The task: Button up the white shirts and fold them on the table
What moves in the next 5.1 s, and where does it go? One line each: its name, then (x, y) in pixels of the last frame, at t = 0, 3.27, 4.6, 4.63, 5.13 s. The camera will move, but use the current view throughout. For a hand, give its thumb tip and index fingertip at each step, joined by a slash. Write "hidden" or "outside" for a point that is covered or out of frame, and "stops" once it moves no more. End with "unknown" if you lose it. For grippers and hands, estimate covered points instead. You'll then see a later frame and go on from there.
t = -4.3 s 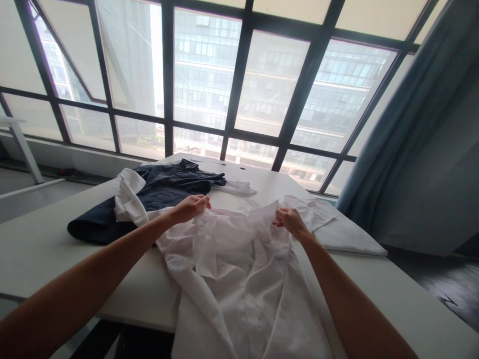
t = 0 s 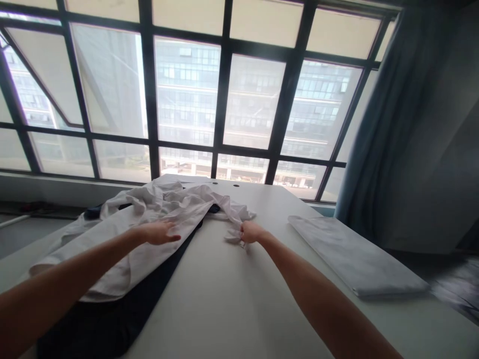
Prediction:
white button-up shirt: (142, 234) (127, 242) stops
white button-up shirt: (352, 253) (233, 340) outside outside (221, 341)
left hand: (180, 238)/(176, 224) (207, 302)/(187, 304) (45, 188)/(18, 172) (45, 188)/(18, 172) (219, 309)/(224, 296)
right hand: (242, 238)/(241, 231) (278, 307)/(268, 307) (298, 251)/(293, 246) (284, 257)/(279, 255) (232, 339)/(228, 340)

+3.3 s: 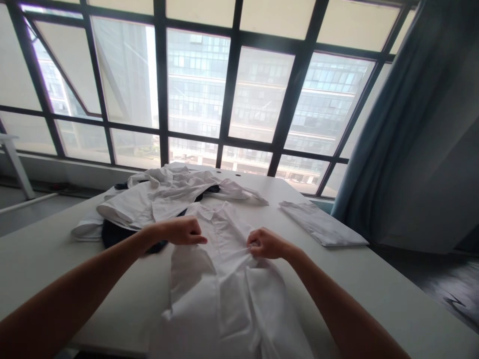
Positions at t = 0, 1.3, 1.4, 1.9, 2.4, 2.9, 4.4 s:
white button-up shirt: (225, 284) (211, 278) (210, 278) (213, 284) (219, 294) (219, 290) (217, 293)
left hand: (205, 236)/(192, 237) (109, 153)/(94, 142) (109, 153)/(94, 142) (214, 247)/(218, 241) (226, 252)/(228, 251) (228, 240)/(227, 241) (217, 238)/(223, 229)
right hand: (255, 250)/(249, 250) (275, 214)/(273, 213) (264, 218)/(261, 219) (220, 258)/(218, 261) (230, 250)/(231, 249) (229, 237)/(231, 243) (231, 237)/(234, 242)

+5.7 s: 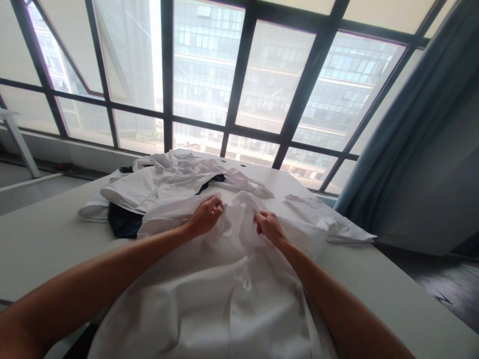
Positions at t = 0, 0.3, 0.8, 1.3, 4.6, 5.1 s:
white button-up shirt: (221, 277) (226, 282) (235, 283) (237, 277) (178, 178) (171, 188)
white button-up shirt: (335, 221) (335, 221) (335, 221) (335, 221) (331, 215) (308, 220)
left hand: (221, 207)/(221, 212) (227, 218)/(222, 224) (221, 220)/(221, 211) (217, 206)/(213, 200) (171, 191)/(168, 183) (165, 190)/(162, 182)
right hand: (256, 218)/(257, 225) (274, 208)/(274, 211) (284, 208)/(283, 206) (290, 195)/(293, 200) (300, 222)/(308, 216) (270, 230)/(273, 227)

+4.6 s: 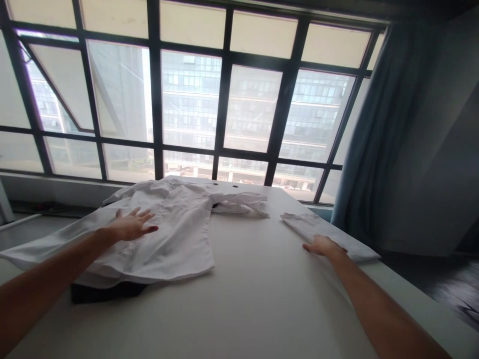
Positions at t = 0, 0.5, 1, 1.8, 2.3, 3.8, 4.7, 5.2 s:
white button-up shirt: (153, 229) (133, 235) stops
white button-up shirt: (329, 236) (302, 248) (246, 260) (230, 261) (253, 290) (249, 327) (242, 343) (244, 340)
right hand: (300, 245)/(307, 236) (269, 261)/(272, 255) (267, 256)/(272, 250) (254, 256)/(254, 253) (290, 227)/(272, 243) (328, 226)/(331, 222) (241, 264)/(254, 279) (250, 250)/(258, 257)

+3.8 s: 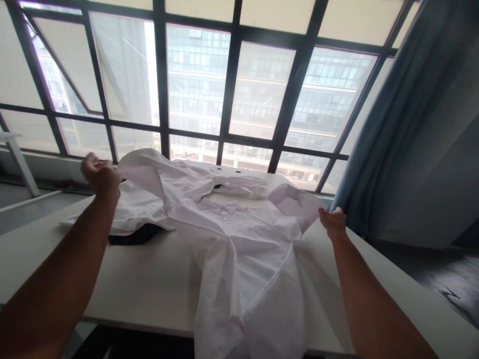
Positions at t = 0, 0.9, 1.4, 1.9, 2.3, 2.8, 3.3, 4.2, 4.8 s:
white button-up shirt: (239, 264) (234, 279) (236, 280) (236, 280) (235, 278) (236, 280) (235, 280) stops
left hand: (118, 150)/(138, 159) (216, 225)/(204, 230) (222, 233)/(231, 225) unknown
right hand: (317, 203)/(321, 201) (238, 230)/(248, 242) (247, 221)/(253, 228) (248, 214)/(254, 214) (253, 223)/(252, 218) (257, 220)/(259, 219) (252, 220)/(256, 220) (219, 242)/(227, 243) (230, 236)/(234, 240)

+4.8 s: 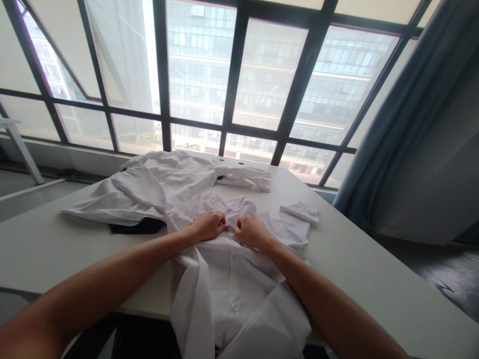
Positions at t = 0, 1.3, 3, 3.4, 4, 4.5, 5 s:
white button-up shirt: (236, 274) (236, 273) hidden (157, 183) (157, 183) (153, 175) (157, 179)
right hand: (232, 227)/(236, 232) (235, 218)/(236, 225) (237, 163)/(241, 149) (240, 217)/(236, 214) (241, 223)/(235, 217) stops

